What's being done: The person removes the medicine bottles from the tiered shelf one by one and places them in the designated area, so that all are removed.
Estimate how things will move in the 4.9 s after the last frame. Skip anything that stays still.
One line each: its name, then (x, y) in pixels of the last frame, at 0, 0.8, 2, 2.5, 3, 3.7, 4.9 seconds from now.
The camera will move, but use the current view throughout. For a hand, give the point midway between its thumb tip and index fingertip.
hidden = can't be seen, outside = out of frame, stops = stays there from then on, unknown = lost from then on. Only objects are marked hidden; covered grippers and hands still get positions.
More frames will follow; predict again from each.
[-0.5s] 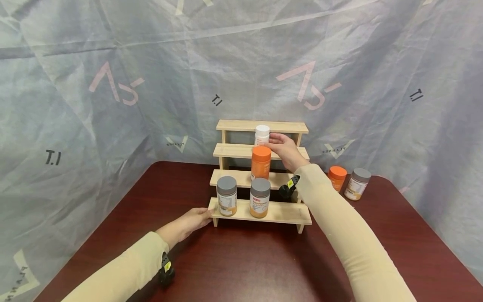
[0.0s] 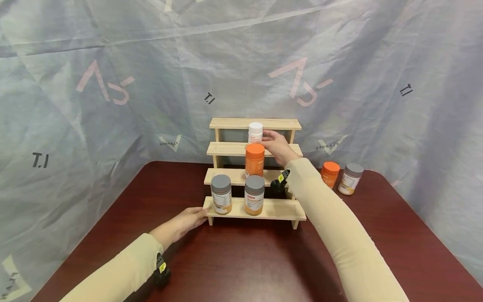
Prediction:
small white medicine bottle: (255, 135) (258, 134) (279, 138) (285, 139) (292, 139) (297, 141) (315, 147)
right hand: (261, 137) (263, 138) (281, 141) (288, 141) (295, 141) (300, 142) (317, 148)

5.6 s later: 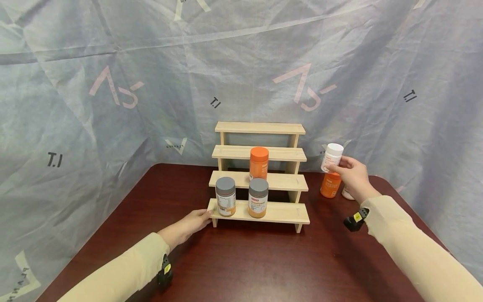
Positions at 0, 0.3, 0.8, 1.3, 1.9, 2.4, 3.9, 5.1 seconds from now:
small white medicine bottle: (332, 159) (341, 165) (346, 175) (355, 185) (363, 194) (365, 202) stops
right hand: (334, 159) (342, 166) (348, 177) (359, 187) (367, 197) (371, 205) (372, 189) (369, 171)

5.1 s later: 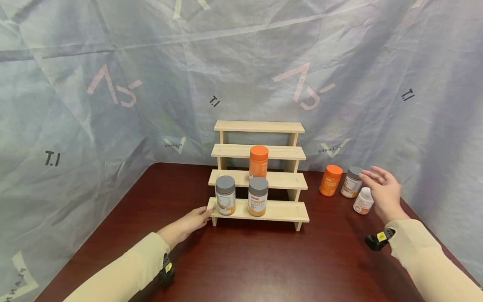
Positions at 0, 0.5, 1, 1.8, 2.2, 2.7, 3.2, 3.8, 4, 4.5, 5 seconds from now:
right hand: (368, 170) (354, 163) (333, 158) (311, 155) (303, 156) (292, 158) (278, 162) (267, 165) (266, 167) (265, 169) (263, 170)

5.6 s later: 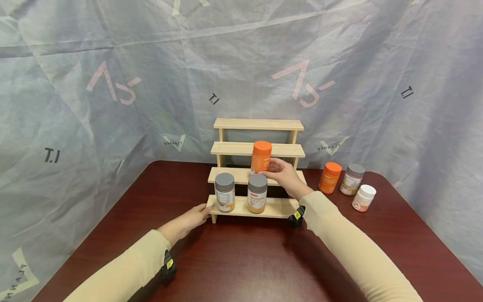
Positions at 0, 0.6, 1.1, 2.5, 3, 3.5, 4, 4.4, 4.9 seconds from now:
orange medicine bottle: (261, 159) (271, 161) (277, 162) (279, 164) (279, 164) (278, 164) (287, 164) (294, 164) (301, 167)
right hand: (264, 166) (273, 166) (280, 168) (282, 170) (280, 170) (281, 169) (289, 170) (296, 170) (302, 172)

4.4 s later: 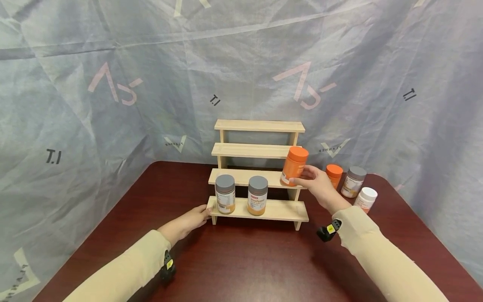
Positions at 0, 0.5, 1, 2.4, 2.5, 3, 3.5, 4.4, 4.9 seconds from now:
orange medicine bottle: (294, 166) (302, 169) (313, 172) (335, 194) (335, 194) (339, 195) stops
right hand: (297, 172) (303, 174) (314, 179) (336, 200) (337, 201) (340, 202) (342, 201) unknown

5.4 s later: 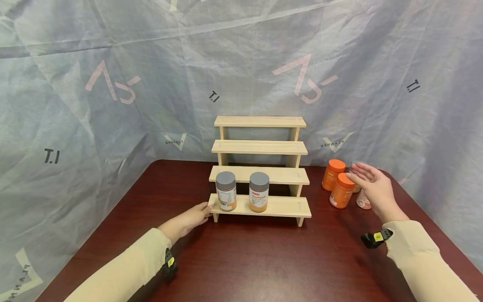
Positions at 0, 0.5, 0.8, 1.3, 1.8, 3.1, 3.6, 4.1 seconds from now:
right hand: (354, 167) (340, 167) (326, 169) (310, 174) (299, 176) (262, 189) stops

